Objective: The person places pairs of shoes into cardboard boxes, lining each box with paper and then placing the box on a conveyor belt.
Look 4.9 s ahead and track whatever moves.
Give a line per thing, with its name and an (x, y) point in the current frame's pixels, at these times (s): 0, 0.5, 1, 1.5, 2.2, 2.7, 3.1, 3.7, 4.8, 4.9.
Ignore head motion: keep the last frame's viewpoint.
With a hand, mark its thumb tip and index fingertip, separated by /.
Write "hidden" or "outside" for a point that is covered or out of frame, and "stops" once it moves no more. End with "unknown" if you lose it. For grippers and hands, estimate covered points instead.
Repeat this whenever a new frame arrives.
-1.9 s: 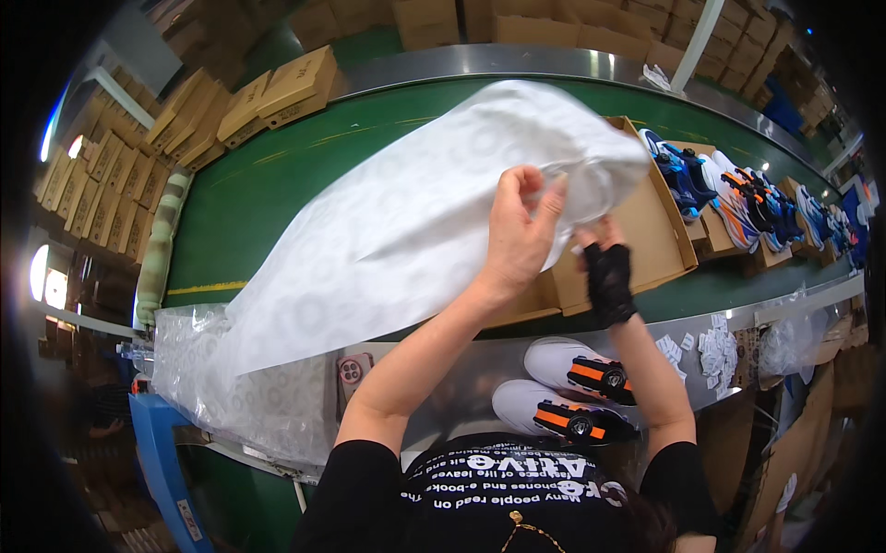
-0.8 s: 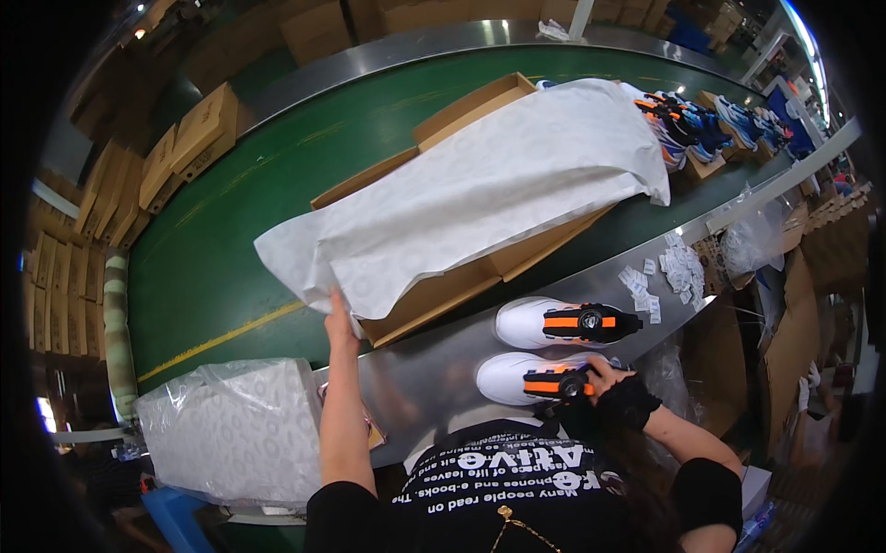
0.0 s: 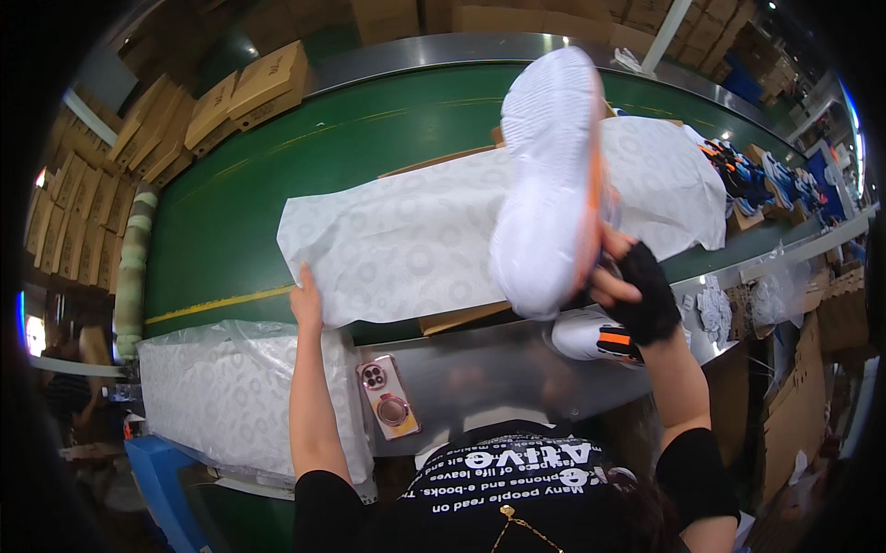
white patterned tissue paper: (478, 228) (506, 201) (528, 211) (532, 209) (475, 220) (500, 212) (494, 219) hidden hidden hidden
brown cardboard shoebox: (478, 263) (478, 263) (478, 263) (478, 263) (478, 263) (478, 263) (478, 263) (414, 244) (226, 510) (229, 517)
white sneaker with orange and black straps: (554, 187) (494, 252) (460, 289) hidden hidden hidden hidden hidden hidden hidden
white sneaker with orange and black straps: (602, 339) (602, 339) (602, 339) (615, 339) (444, 362) (398, 264) (453, 234) hidden hidden hidden
blue and navy sneaker: (641, 144) (641, 144) (641, 144) (641, 144) (641, 144) (641, 144) (641, 144) (641, 144) (595, 164) (596, 164)
blue and navy sneaker: (647, 145) (647, 145) (647, 145) (647, 145) (647, 145) (647, 145) (647, 145) (647, 145) (614, 136) (610, 134)
left hand: (304, 265)/(308, 284) (428, 225)/(433, 219) (467, 252)/(458, 247) (462, 237)/(452, 227) (458, 391)/(427, 339) (393, 316)/(351, 281) (447, 229)/(457, 242) (373, 277)/(376, 284) (239, 550)/(240, 509) outside/(247, 524)
right hand: (601, 237)/(599, 260) (460, 257)/(463, 239) (687, 305)/(691, 291) (636, 371)/(649, 353) (490, 345)/(483, 334) (565, 268)/(580, 238) (534, 333)/(534, 328) (509, 303)/(483, 278) (609, 152)/(619, 142) (611, 155)/(620, 146)

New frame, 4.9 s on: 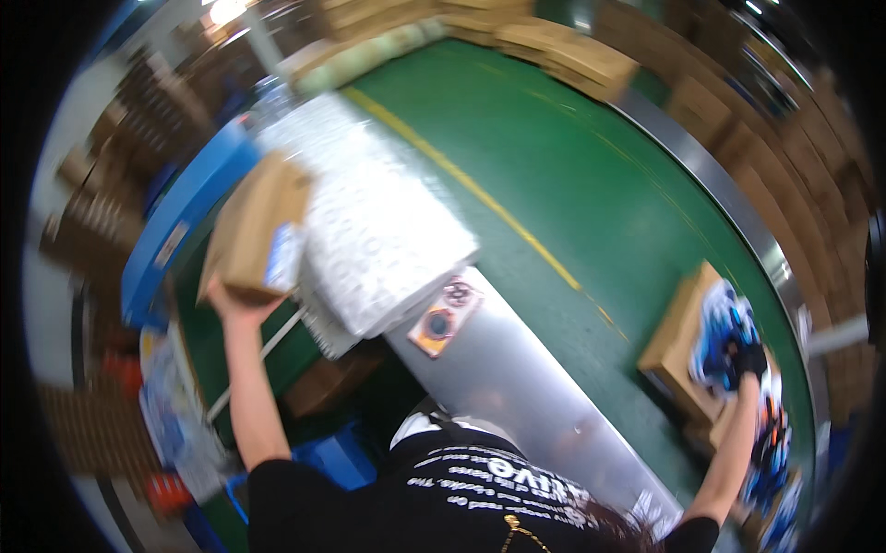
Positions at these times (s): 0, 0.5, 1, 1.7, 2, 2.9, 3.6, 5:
brown cardboard shoebox: (688, 346) (688, 346) (688, 346) (705, 424) (710, 397) (670, 366) (656, 354) (637, 335)
blue and navy sneaker: (714, 339) (701, 314) (583, 435) (565, 448) (565, 448) (565, 448) (565, 448) (563, 456)
blue and navy sneaker: (741, 332) (729, 326) (625, 434) (615, 465) stops
left hand: (221, 268)/(249, 254) (264, 256)/(277, 255) (617, 295)/(601, 284) (676, 432)/(683, 397) (676, 390)/(677, 365) (477, 235)/(473, 211) (474, 207)/(469, 182) (576, 308)/(575, 298)
right hand: (728, 346)/(738, 348) (708, 338)/(715, 343) (594, 465)/(599, 471) (656, 460)/(686, 452) (699, 459)/(720, 461) (571, 373)/(584, 366) (544, 373)/(572, 345) (573, 509)/(586, 508)

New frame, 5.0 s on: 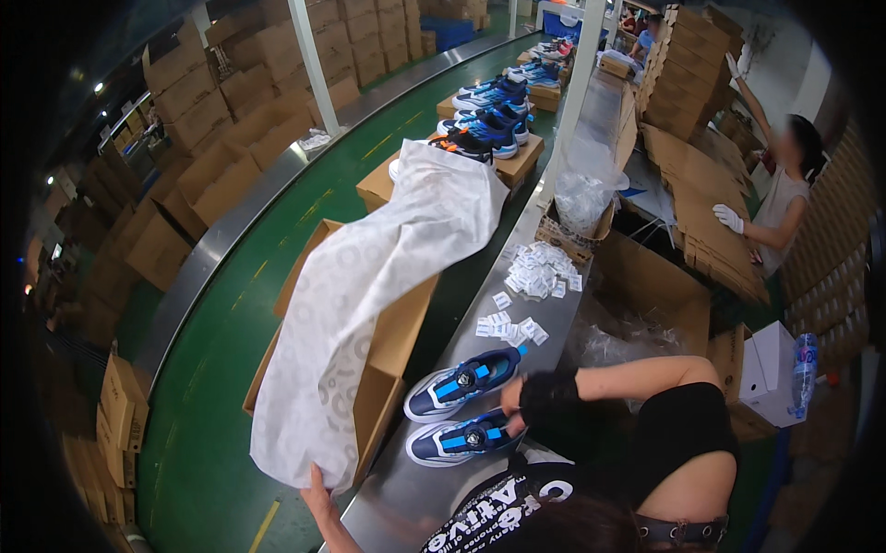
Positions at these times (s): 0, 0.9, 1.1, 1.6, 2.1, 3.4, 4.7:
brown cardboard shoebox: (363, 359) (363, 359) (363, 359) (363, 359) (363, 359) (363, 359) (298, 429)
blue and navy sneaker: (464, 440) (297, 327) (328, 394) hidden hidden hidden hidden
blue and navy sneaker: (464, 383) (464, 383) (464, 383) (464, 383) (446, 396) (278, 517) hidden
white patterned tissue paper: (360, 297) (321, 375) (328, 367) (297, 374) (323, 380) (316, 377) hidden
left hand: (313, 465)/(309, 457) (273, 503)/(275, 501) (247, 503)/(256, 499) (298, 424)/(285, 413) (334, 436)/(314, 426) (304, 548)/(277, 543) (281, 480)/(294, 475)
right hand: (516, 421)/(515, 402) (303, 344)/(295, 343) (338, 411)/(346, 394) (317, 355)/(320, 334) (473, 391)/(461, 360) (351, 376)/(326, 355) (354, 428)/(324, 434)

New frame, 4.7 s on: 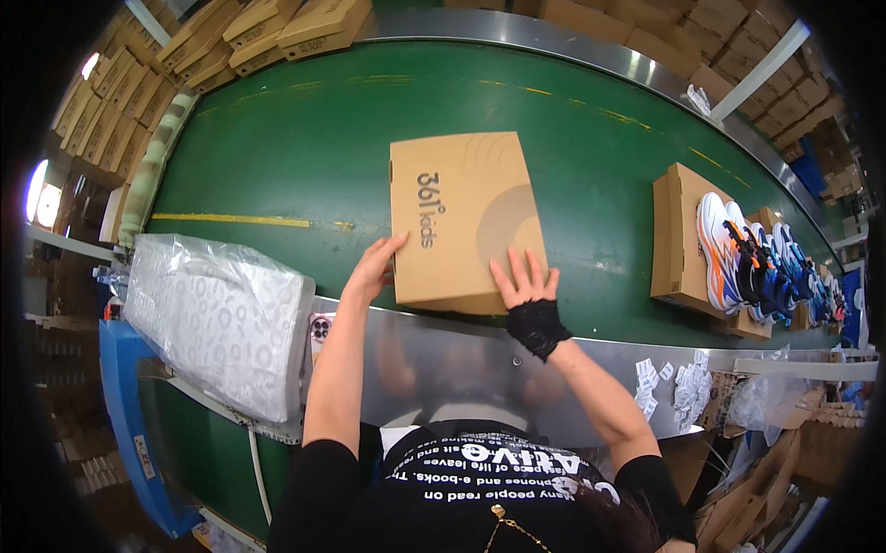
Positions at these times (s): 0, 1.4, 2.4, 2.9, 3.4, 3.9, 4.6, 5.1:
brown cardboard shoebox: (688, 246) (688, 246) (688, 246) (688, 246) (688, 246) (688, 246) (635, 218) (571, 239)
white sneaker with orange and black straps: (720, 256) (720, 256) (720, 256) (720, 256) (681, 230) (545, 317) (479, 394) (479, 394)
white sneaker with orange and black straps: (743, 256) (743, 256) (743, 256) (743, 256) (727, 240) (604, 283) (481, 342) (481, 342)
small white desiccant packet: hidden hidden (554, 363) (531, 355) (471, 347) (463, 279) (528, 283) (471, 300)
left hand: (402, 232)/(409, 239) (227, 328)/(234, 315) (539, 349)/(540, 360) (527, 345)/(529, 355) (466, 340)/(471, 352) (453, 276)/(465, 286) (522, 277)/(514, 290) (483, 276)/(466, 281)
right hand: (515, 290)/(495, 263) (508, 343)/(517, 323) (554, 368)/(559, 354) (581, 373)/(592, 364) (697, 275)/(710, 267) (593, 379)/(613, 349) (628, 294)/(657, 263) (627, 330)/(614, 325)

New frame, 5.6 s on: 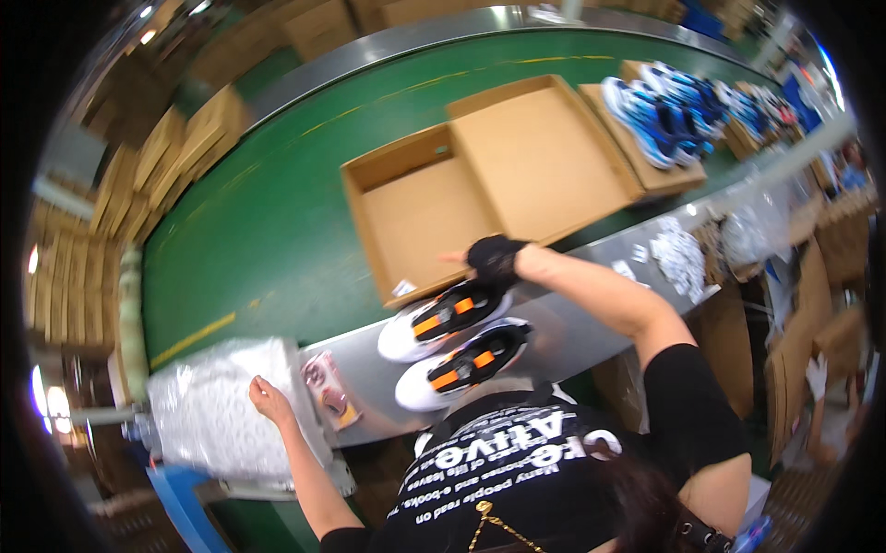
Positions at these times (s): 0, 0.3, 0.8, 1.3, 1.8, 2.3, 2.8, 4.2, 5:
brown cardboard shoebox: (485, 194) (451, 165) (452, 175) (467, 170) stops
white sneaker with orange and black straps: (464, 365) (464, 365) (464, 365) (464, 365) (464, 365) (465, 367) (386, 225) hidden hidden
white sneaker with orange and black straps: (443, 319) (443, 319) (443, 319) (443, 319) (443, 319) (443, 319) (443, 319) (442, 321) (298, 285)
white patterned tissue paper: hidden (241, 407) (234, 408) (312, 215) (496, 168) (504, 177) (475, 170) (418, 213) (388, 217)
left hand: (263, 377)/(257, 378) (283, 413)/(264, 413) (210, 412)/(212, 410) (356, 167)/(344, 153) (327, 266)/(300, 247) (329, 265)/(339, 260) (314, 280)/(314, 275) (388, 300)/(374, 274) (301, 334)/(280, 307)
right hand: (474, 277)/(449, 262) (444, 194)/(422, 190) (432, 239)/(416, 232) (398, 199)/(411, 164) (649, 155)/(672, 154) (506, 367)/(511, 352) (434, 276)/(443, 271) (476, 330)/(484, 321) (439, 285)/(440, 248)

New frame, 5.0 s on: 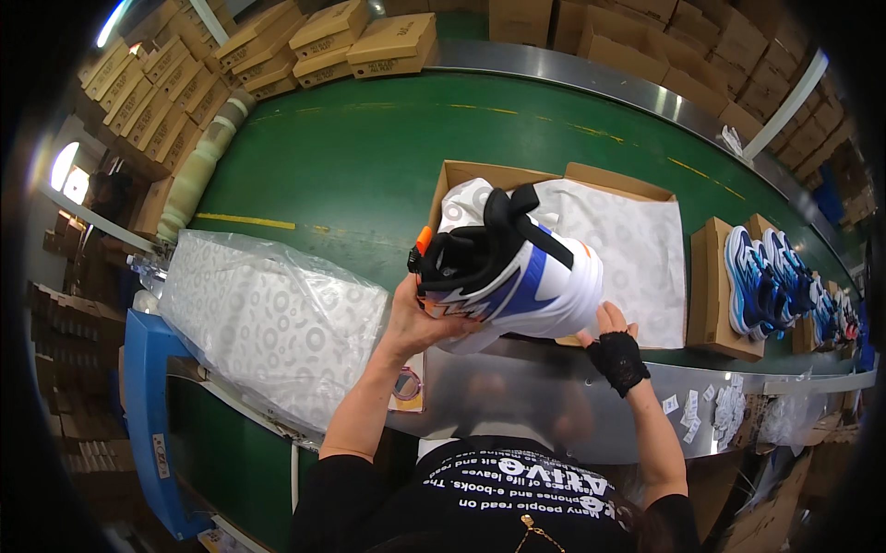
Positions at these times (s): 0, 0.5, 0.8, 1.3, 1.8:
brown cardboard shoebox: (554, 249) (554, 249) (580, 240) (522, 234) (558, 283)
white sneaker with orange and black straps: (505, 274) (535, 251) (561, 242) hidden hidden
white patterned tissue paper: (602, 263) (597, 236) (597, 236) hidden hidden
left hand: (473, 320)/(456, 277) (534, 250)/(530, 261) (476, 240)/(485, 243) (464, 228)/(478, 237) (492, 240)/(513, 268)
right hand: (583, 335)/(601, 305) (578, 371)/(580, 357) (605, 320)/(614, 306) (595, 293)/(582, 255) (653, 315)/(641, 271)

